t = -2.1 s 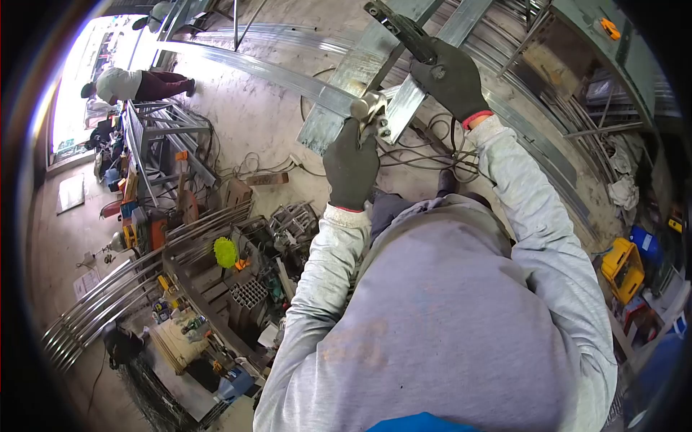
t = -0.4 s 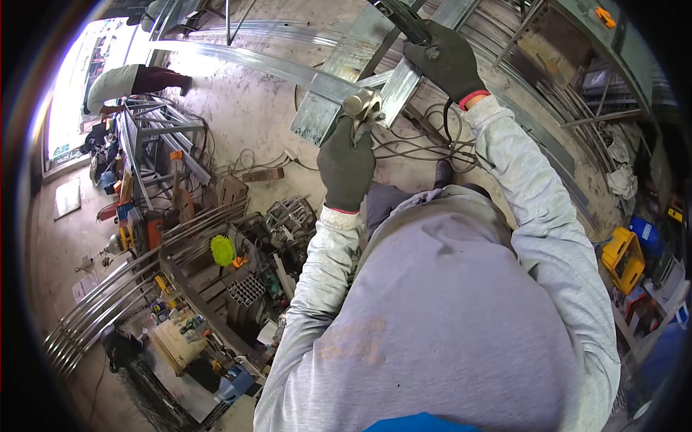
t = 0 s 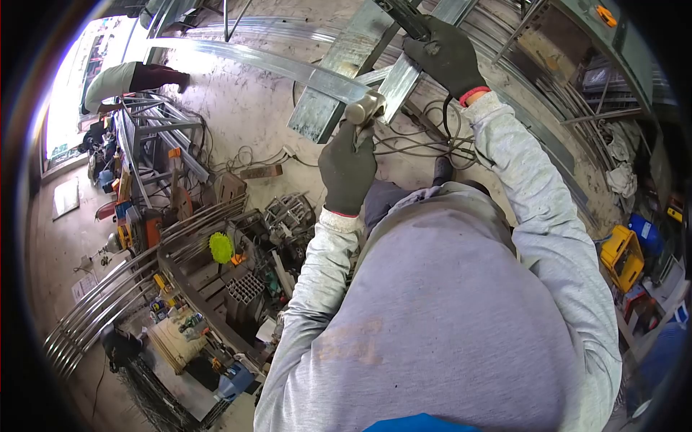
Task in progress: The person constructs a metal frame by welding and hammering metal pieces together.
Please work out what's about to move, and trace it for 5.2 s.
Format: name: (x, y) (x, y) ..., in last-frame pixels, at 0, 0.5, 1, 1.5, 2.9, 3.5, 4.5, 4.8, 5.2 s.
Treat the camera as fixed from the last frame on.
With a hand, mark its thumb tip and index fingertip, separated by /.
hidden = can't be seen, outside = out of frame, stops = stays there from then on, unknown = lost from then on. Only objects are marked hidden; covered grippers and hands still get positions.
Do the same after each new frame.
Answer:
claw hammer: (358, 127) (359, 127) (359, 147) (339, 120) (312, 113) (313, 115) (321, 123) stops
left hand: (369, 133)/(358, 121) (370, 135)/(359, 125) (372, 146)/(362, 133) (342, 126)/(338, 125) (305, 104)/(305, 101) (305, 104)/(304, 103) (304, 104)/(307, 103) (304, 104)/(307, 103) (310, 107)/(315, 106)
right hand: (404, 42)/(411, 24) (404, 42)/(410, 25) (404, 41)/(410, 24) (407, 43)/(413, 32) (415, 39)/(415, 33) (413, 39)/(416, 35) (414, 39)/(417, 35) (415, 40)/(418, 36) (411, 35)/(411, 21)

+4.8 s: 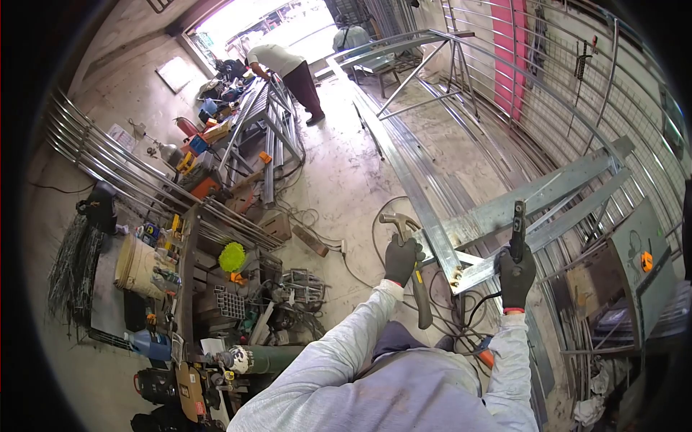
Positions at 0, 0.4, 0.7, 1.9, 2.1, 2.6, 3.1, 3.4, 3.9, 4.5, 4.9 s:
claw hammer: (412, 260) (409, 261) (409, 264) (410, 265) (406, 263) (400, 258) (384, 250) (531, 220) (572, 216) (565, 224) (560, 235)
welding electrode holder with cable: (517, 232) (517, 234) (519, 232) (660, 335) (668, 333) hidden hidden (663, 217) (598, 263) (591, 276) (592, 285)
left hand: (413, 239)/(413, 239) (410, 242)/(412, 244) (412, 239)/(413, 241) (412, 240)/(414, 237) (409, 239)/(412, 239) (400, 232)/(405, 239) (382, 221)/(392, 226) (520, 183)/(527, 188) (570, 199)/(567, 201) (560, 203)/(559, 213) (550, 199)/(554, 212)

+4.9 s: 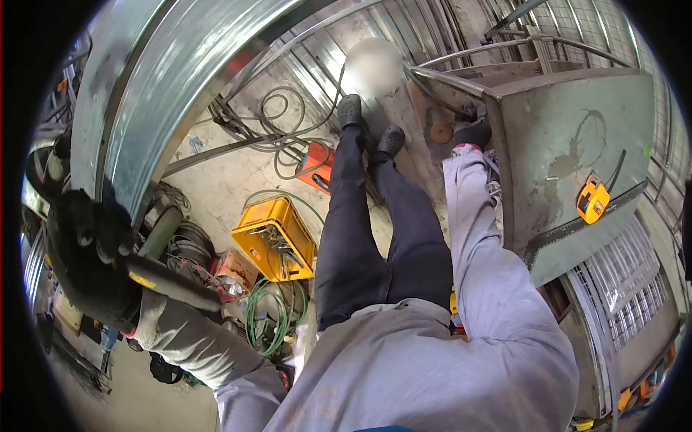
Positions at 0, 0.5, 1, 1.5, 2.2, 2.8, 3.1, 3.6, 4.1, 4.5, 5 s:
claw hammer: (124, 265) (105, 245) (100, 254) hidden hidden hidden hidden hidden hidden hidden hidden
rectangular metal frame: (189, 76) (189, 76) (189, 76) outside (311, 9) (301, 13) (298, 10) (294, 11) (289, 14) (296, 2) (288, 1)
left hand: (59, 207)/(79, 233) (56, 216)/(82, 215) (60, 196)/(84, 193) unknown
right hand: (486, 103)/(478, 99) (465, 122)/(460, 122) (441, 123)/outside unknown

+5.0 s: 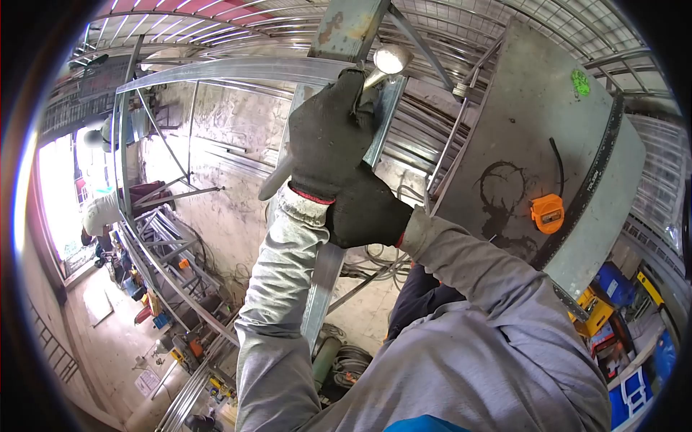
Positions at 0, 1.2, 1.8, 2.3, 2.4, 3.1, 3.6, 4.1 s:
claw hammer: (341, 110) (353, 103) (326, 122) (256, 159) (248, 236) (292, 379) (300, 363) (313, 376)
rectangular metal frame: (330, 254) (330, 254) (328, 253) (326, 259) (305, 248) (315, 309) (318, 299) (313, 306)
left hand: (362, 105)/(359, 90) (380, 88)/(374, 80) (347, 110)/(342, 97) (269, 174)/(267, 168) (256, 239)/(262, 238) (290, 377)/(293, 371) (298, 361)/(301, 356) (301, 377)/(304, 372)
right hand: (335, 223)/(345, 219) (319, 220)/(318, 205) (330, 221)/(329, 208) (315, 226)/(321, 213) (311, 226)/(318, 215) (377, 118)/(365, 116) (367, 123)/(348, 120) (359, 114)/(347, 114)

